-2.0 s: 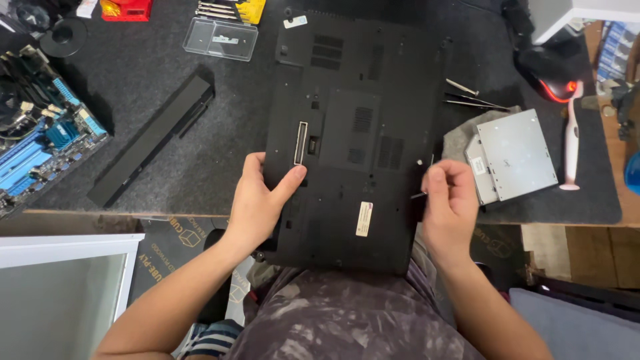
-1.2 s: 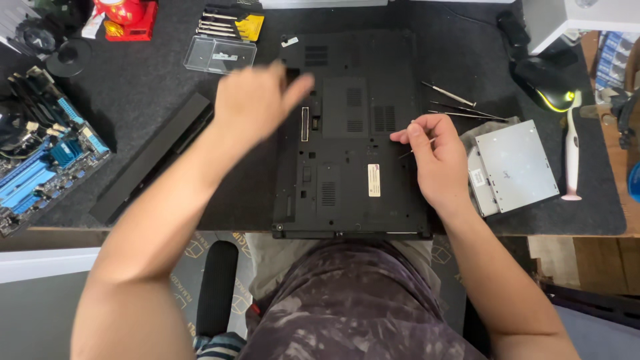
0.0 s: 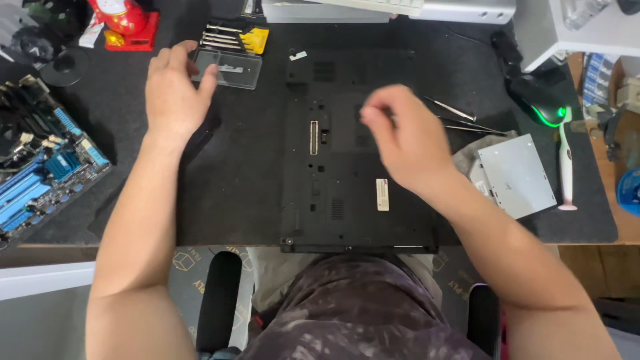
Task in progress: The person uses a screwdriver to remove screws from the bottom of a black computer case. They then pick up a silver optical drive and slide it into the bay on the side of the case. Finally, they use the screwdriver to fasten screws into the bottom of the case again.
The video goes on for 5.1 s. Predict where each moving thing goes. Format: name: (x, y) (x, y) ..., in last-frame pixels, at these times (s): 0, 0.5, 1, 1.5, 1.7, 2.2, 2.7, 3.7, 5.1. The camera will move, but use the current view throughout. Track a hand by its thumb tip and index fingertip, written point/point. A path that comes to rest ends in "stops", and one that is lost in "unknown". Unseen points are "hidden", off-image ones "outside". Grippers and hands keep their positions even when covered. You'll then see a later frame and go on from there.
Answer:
small silver screwdriver: hidden hidden hidden (388, 97) (404, 100) (404, 115) (394, 122) hidden (490, 217)
left hand: (212, 66)/(195, 43) (215, 70)/(196, 51) (207, 76)/(195, 59) (285, 106)/(284, 86) (315, 118)/(316, 98) (324, 137)/(333, 121) (334, 171)/(346, 146) (367, 252)/(391, 199) (374, 222)/(373, 195)
right hand: (370, 111)/(369, 112) (255, 54)/(260, 54) (243, 33)/(241, 35) (375, 104)/(376, 75) (387, 97)/(389, 80) (384, 103)/(387, 86) (375, 112)/(379, 93) (521, 77)/(506, 93) (469, 197)/(478, 175)

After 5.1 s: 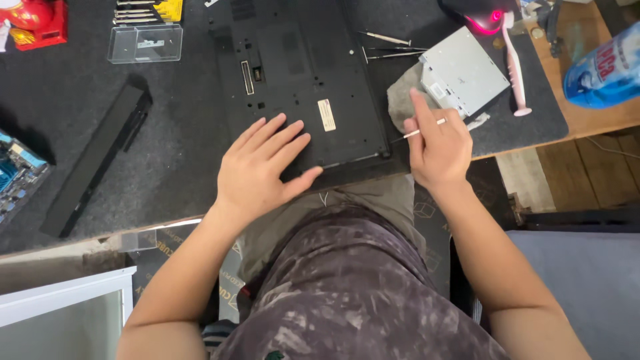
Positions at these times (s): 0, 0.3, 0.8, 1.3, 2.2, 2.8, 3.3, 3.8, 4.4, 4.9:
silver optical drive: (463, 74) (463, 74) (463, 74) (463, 74) (479, 54) (362, 229) (352, 208) (346, 203) (352, 200) (395, 204)
small silver screwdriver: (420, 130) (422, 141) hidden hidden hidden (513, 107) stops
left hand: (317, 164)/(308, 137) (272, 149)/(288, 146) (274, 143)/(284, 147) (273, 145)/(285, 151) (275, 144)/(285, 151) (277, 145)/(282, 151) (278, 146)/(283, 153) (279, 147)/(282, 152) (300, 170)/(288, 140) (293, 192)/(251, 131)
right hand: (410, 121)/(414, 97) (423, 130)/(431, 88) (477, 119)/(474, 86) (546, 94)/(550, 75) (486, 81)/(491, 51) (363, 270)/(347, 268) (330, 252)/(316, 239) (329, 234)/(306, 220) (336, 233)/(313, 220) (418, 236)/(397, 225)

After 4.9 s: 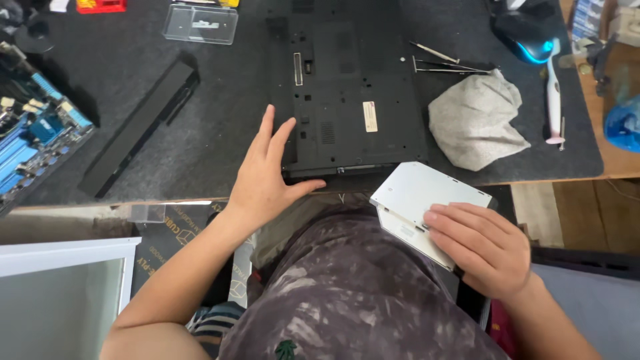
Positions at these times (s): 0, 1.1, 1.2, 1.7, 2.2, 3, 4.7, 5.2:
black laptop: (346, 72) (345, 89) (344, 88) (348, 73) (360, 89) (356, 110) (366, 98) (363, 102)
silver optical drive: (430, 210) (488, 183) (487, 179) (476, 175) (502, 221) (494, 216) hidden (514, 224)
left hand: (321, 185)/(292, 120) (292, 183)/(278, 169) (323, 214)/(289, 169) (272, 160)/(292, 132) (326, 220)/(281, 126) (334, 251)/(308, 161) (340, 233)/(277, 135) (349, 236)/(285, 147)
right hand: (450, 244)/(428, 230) (524, 164)/(486, 144) (523, 162)/(482, 143) (515, 159)/(486, 121) (511, 176)/(493, 175) (551, 187)/(518, 181) unknown

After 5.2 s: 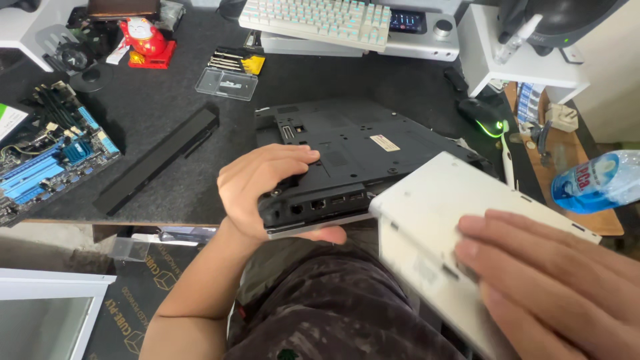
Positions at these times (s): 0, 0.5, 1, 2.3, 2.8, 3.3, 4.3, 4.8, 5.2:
silver optical drive: (475, 245) (477, 247) (478, 259) (464, 221) (481, 227) (435, 212) (446, 195) (439, 194) (440, 198)
left hand: (348, 243)/(305, 171) (350, 243)/(305, 174) (357, 242)/(308, 177) (363, 249)/(314, 180) (362, 252)/(315, 182) (361, 256)/(317, 186) (368, 247)/(321, 183) (357, 251)/(315, 180) (360, 249)/(320, 182)
right hand: (500, 327)/(472, 272) (501, 320)/(479, 283) (482, 359)/(473, 293) (477, 249)/(456, 238) (463, 323)/(461, 201) (384, 284)/(398, 174) (442, 217)/(421, 199) (414, 205)/(416, 200) (419, 319)/(463, 201)

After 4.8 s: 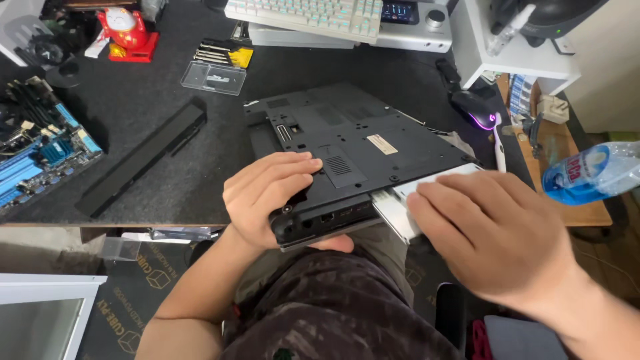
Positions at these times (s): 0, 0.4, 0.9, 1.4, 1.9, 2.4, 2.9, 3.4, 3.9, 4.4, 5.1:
black laptop: (352, 150) (353, 151) (351, 155) (327, 163) (321, 159) (323, 158) (321, 156) (322, 155) (323, 151) (332, 154) (337, 163)
silver optical drive: (435, 198) (436, 202) (421, 206) hidden hidden hidden hidden hidden hidden hidden hidden
grey cloth: (458, 143) (458, 143) (458, 143) (458, 143) (458, 143) (458, 143) (458, 143) (458, 143) (458, 143) (447, 167) (446, 173)
left hand: (352, 257)/(309, 184) (356, 255)/(313, 186) (348, 263)/(309, 191) (307, 270)/(292, 209) (291, 251)/(289, 199) (318, 243)/(297, 200) (318, 241)/(297, 199) (319, 240)/(298, 199) (305, 247)/(291, 187) (367, 303)/(371, 237) (258, 186)/(244, 156)
right hand: (409, 209)/(412, 204) (416, 327)/(460, 207) (426, 231)/(432, 138) (385, 245)/(403, 180) (354, 247)/(388, 193) (354, 246)/(389, 195) (353, 242)/(388, 197) (342, 241)/(388, 194) (399, 228)/(415, 201) (459, 194)/(466, 183) (390, 210)/(409, 172)

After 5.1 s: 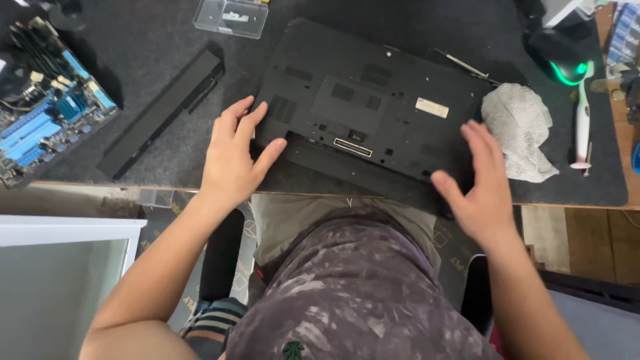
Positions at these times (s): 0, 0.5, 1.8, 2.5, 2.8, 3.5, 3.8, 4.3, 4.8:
black laptop: (372, 115) (347, 105) (339, 105) stops
long black laptop battery: (162, 112) (162, 112) (284, 122) (516, 215) (385, 209) (361, 171) (358, 174) (357, 169) (359, 165)
left hand: (281, 143)/(263, 107) (249, 150)/(236, 130) (292, 175)/(303, 190) (319, 206)/(290, 221) (245, 166)/(234, 193) (297, 192)/(271, 164) (298, 189)/(274, 163) (299, 184)/(271, 159) (291, 185)/(246, 112)
right hand: (434, 175)/(463, 129) (454, 117)/(439, 88) (494, 177)/(474, 140) (585, 227)/(539, 212) (329, 250)/(321, 191) (300, 204)/(295, 150) (297, 198)/(301, 151) (367, 187)/(401, 137) (399, 184)/(456, 113)

